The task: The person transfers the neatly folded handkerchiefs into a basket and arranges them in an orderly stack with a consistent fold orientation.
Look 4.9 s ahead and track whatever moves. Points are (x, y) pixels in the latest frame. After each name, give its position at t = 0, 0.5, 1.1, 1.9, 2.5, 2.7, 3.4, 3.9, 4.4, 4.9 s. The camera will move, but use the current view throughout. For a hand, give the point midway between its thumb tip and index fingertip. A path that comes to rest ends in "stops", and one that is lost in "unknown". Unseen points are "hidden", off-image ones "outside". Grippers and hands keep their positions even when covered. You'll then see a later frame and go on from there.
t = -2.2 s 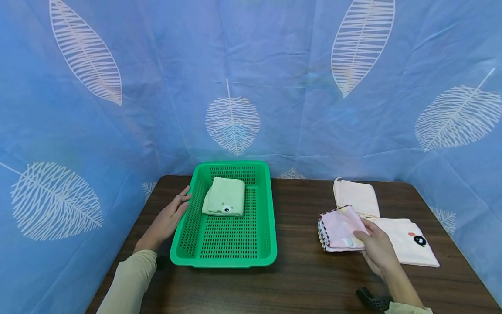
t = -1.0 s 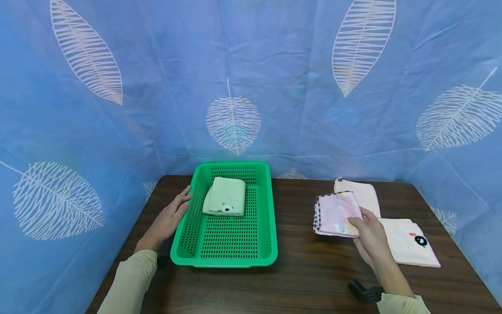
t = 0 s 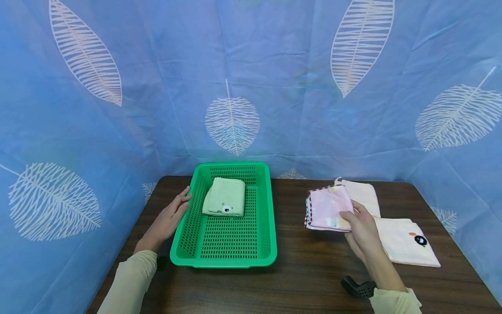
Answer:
pink patterned handkerchief with dark checkered trim: (329, 209) (323, 206) (318, 202) (303, 195) (288, 190) (285, 190) (277, 189) (267, 187) (260, 184) (254, 183)
right hand: (350, 204) (344, 200) (338, 197) (323, 191) (308, 186) (306, 184) (296, 184) (286, 182) (280, 178) (273, 177)

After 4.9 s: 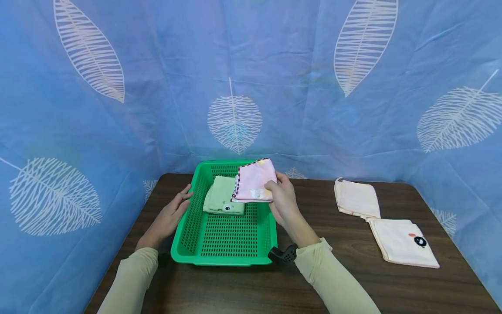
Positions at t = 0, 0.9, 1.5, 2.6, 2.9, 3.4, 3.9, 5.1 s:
pink patterned handkerchief with dark checkered trim: (255, 181) (243, 177) (238, 176) (234, 174) (234, 174) (231, 174) (228, 174) (221, 179)
right hand: (275, 176) (263, 172) (258, 171) (253, 170) (253, 170) (250, 171) (248, 172) (239, 176)

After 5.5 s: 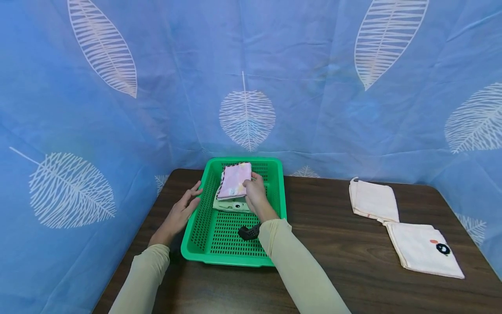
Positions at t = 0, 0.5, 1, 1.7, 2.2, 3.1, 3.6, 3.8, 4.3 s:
right hand: (254, 177) (255, 182) (256, 181) (257, 181) (252, 184) (240, 177) (239, 174) unknown

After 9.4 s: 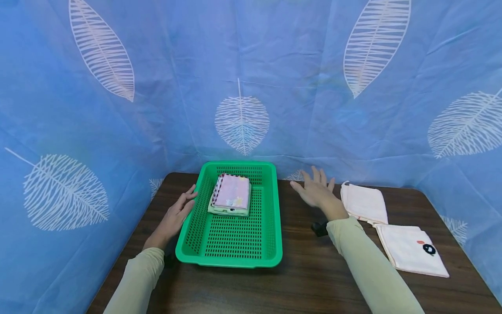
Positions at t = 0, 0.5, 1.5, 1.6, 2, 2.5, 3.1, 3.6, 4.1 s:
right hand: (303, 176) (312, 177) (334, 181) (337, 181) (347, 181) (355, 183) (366, 188) (373, 195) (377, 202)

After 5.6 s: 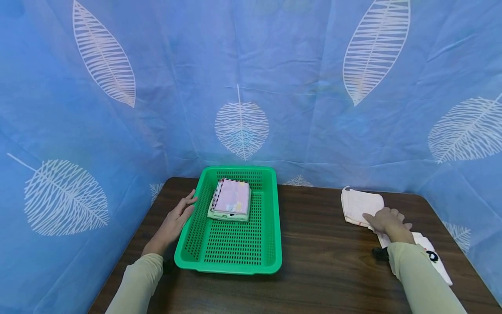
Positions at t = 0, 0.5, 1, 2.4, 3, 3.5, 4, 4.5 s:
plain cream handkerchief with hanging loop: (362, 208) (361, 209) (357, 208) (352, 208) (351, 210) (351, 209) (346, 203) (341, 197)
right hand: (383, 214) (381, 214) (378, 214) (375, 208) (370, 206) (369, 204) unknown

